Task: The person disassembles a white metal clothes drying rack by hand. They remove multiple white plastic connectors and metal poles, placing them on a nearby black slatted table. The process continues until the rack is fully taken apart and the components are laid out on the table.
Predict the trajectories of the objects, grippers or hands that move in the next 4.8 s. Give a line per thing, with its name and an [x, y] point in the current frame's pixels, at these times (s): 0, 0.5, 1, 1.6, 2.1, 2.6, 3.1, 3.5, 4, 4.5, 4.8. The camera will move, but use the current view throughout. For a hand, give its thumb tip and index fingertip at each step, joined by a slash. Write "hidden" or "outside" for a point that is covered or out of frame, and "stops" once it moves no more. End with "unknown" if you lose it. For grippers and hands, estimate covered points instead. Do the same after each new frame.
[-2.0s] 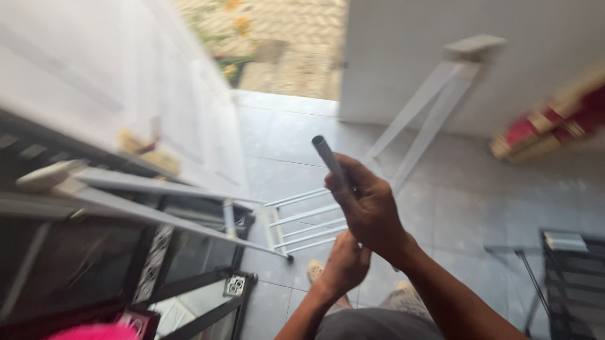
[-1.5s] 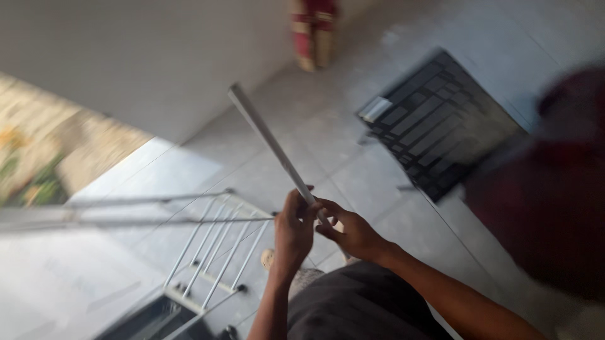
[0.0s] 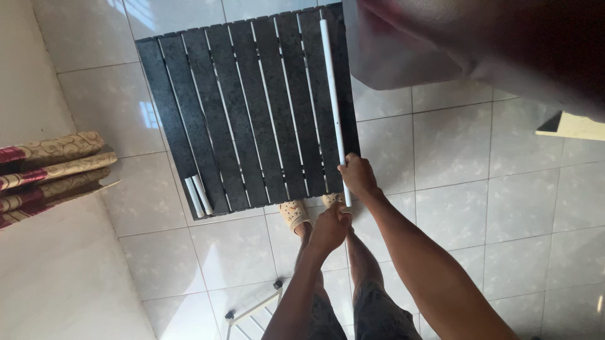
long white metal pole: [336, 113] [333, 102] [331, 97] [308, 94] [315, 91] [328, 98] [337, 98] [332, 97] [332, 99] [327, 102] [317, 133]
black slatted folding table: [253, 111] [253, 111] [253, 111] [250, 105] [252, 100] [254, 106] [256, 102] [252, 102] [253, 104] [253, 112] [230, 146]
left hand: [347, 215]/[344, 206] [350, 207]/[347, 198] [288, 199]/[283, 209] [288, 190]/[284, 190] [287, 187]/[284, 190] [331, 203]/[322, 195] [334, 188]/[323, 179] [339, 187]/[328, 178] [339, 186]/[330, 179] [336, 196]/[330, 189] [326, 217]/[321, 211]
right hand: [339, 166]/[344, 166] [336, 159]/[348, 151] [338, 159]/[353, 147] [340, 162]/[353, 159] [342, 159]/[352, 159] [337, 149]/[350, 144] [339, 149]/[347, 149] [336, 148]/[345, 148] [336, 152]/[345, 151] [333, 157]/[345, 150] [343, 184]/[353, 170]

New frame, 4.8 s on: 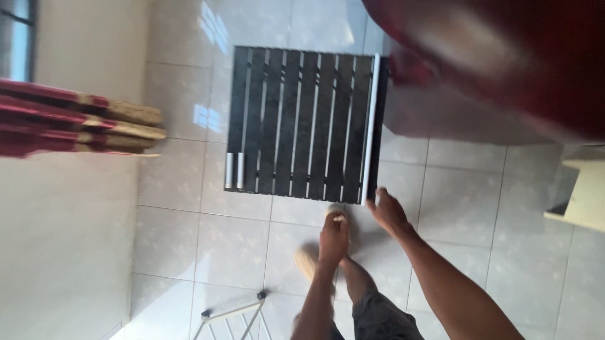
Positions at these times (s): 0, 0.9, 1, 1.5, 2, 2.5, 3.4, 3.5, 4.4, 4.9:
white metal drying rack frame: [234, 323] [234, 323] [234, 323] [234, 323] [234, 323] outside outside outside outside outside
left hand: [345, 220]/[341, 215] outside outside outside outside outside outside outside outside outside
right hand: [366, 201]/[378, 191] outside outside outside outside outside outside outside outside outside

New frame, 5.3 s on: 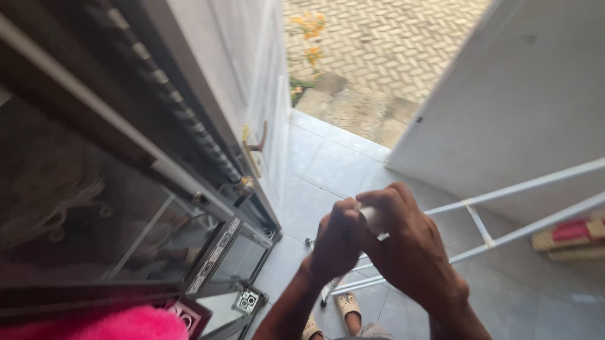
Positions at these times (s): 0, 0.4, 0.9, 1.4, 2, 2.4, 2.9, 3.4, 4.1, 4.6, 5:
white metal drying rack frame: [364, 269] [367, 235] [391, 237] [388, 244] [388, 254] [390, 254] [413, 224] [403, 229] [404, 235] [398, 239] [409, 230]
white plastic T-connector: [371, 217] [451, 258] [492, 307] outside outside outside [460, 304] hidden hidden hidden hidden
left hand: [363, 219]/[360, 206] [426, 261]/[413, 242] [434, 294]/[430, 283] [463, 331]/[449, 317] outside/[462, 327] outside/[468, 333] outside outside/[476, 320] outside/[475, 328] outside/[456, 330] [470, 331]/[449, 314]
right hand: [347, 220]/[364, 201] [414, 244]/[447, 233] [447, 282]/[469, 286] [467, 318]/[481, 334] [497, 325]/outside [490, 336]/outside outside/[454, 304] [428, 306]/[408, 315] [421, 311]/[410, 306] [411, 308]/[402, 314] [407, 308]/[412, 303]

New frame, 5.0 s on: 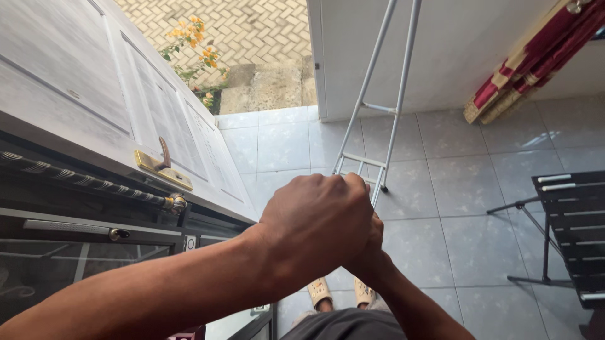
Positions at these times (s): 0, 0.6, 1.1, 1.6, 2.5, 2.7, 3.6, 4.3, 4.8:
white metal drying rack frame: [362, 170] [369, 177] [363, 166] [349, 209] stops
white plastic T-connector: hidden hidden [404, 212] [428, 279] [548, 295] [575, 292] [595, 231] [568, 219] [567, 219]
left hand: [356, 219]/[339, 214] [373, 211]/[342, 201] [407, 249]/[404, 207] [435, 295]/[438, 256] [543, 305]/[564, 284] [562, 296]/[589, 280] [589, 251]/[581, 244] [570, 252]/[560, 247] [577, 247]/[570, 244]
right hand: [328, 230]/[334, 224] [341, 229]/[336, 232] [353, 241]/[348, 226] [436, 241]/[410, 230] [560, 294]/[543, 282] [573, 288]/[567, 281] [590, 234]/[593, 234] [559, 223]/[561, 221] [556, 225]/[563, 222]

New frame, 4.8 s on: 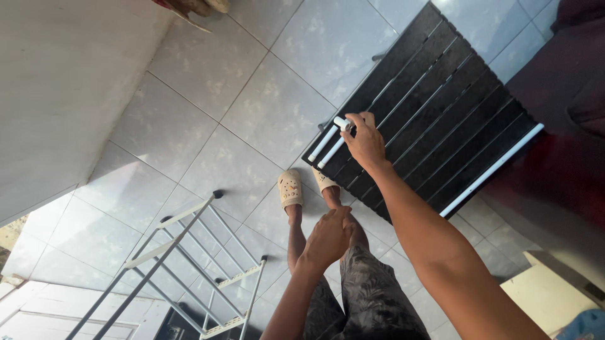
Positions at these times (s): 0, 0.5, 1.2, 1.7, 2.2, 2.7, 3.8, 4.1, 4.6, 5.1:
white metal drying rack frame: [194, 266] [194, 266] [194, 266] [194, 266] [211, 257] [203, 254] [198, 274] [206, 283] [189, 308] [189, 311]
white plastic T-connector: [343, 125] [309, 186] stops
left hand: [350, 226]/[348, 209] [286, 247]/[282, 228] outside outside outside outside outside outside outside outside
right hand: [341, 133]/[348, 115] [285, 225]/[282, 205] outside outside outside outside outside outside outside outside

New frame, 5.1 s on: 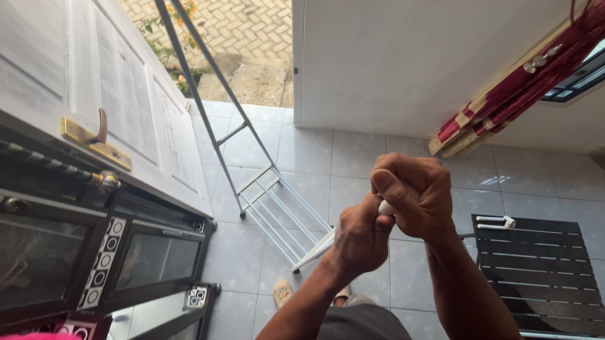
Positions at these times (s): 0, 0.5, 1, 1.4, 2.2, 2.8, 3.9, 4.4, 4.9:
white metal drying rack frame: [285, 217] [284, 217] [285, 217] [288, 217] [287, 216] [283, 212] [259, 231] [258, 238] [251, 249]
white plastic T-connector: [389, 203] [400, 190] [401, 193] [402, 190] [396, 184] [390, 182] [262, 222] [256, 220] [238, 224]
left hand: [394, 212]/[391, 200] [396, 210]/[382, 205] [391, 214]/[384, 200] [392, 215]/[383, 203] [388, 207]/[381, 202] [384, 209]/[376, 204] [293, 224]/[237, 234] [300, 214]/[238, 217] [273, 231]/[248, 219]
right hand: [381, 174]/[381, 191] [375, 169]/[375, 185] [372, 179]/[375, 194] [378, 176]/[380, 189] [368, 174]/[370, 188] [364, 172]/[368, 185] [225, 241]/[236, 217] [218, 226]/[195, 224] [203, 238]/[188, 243]

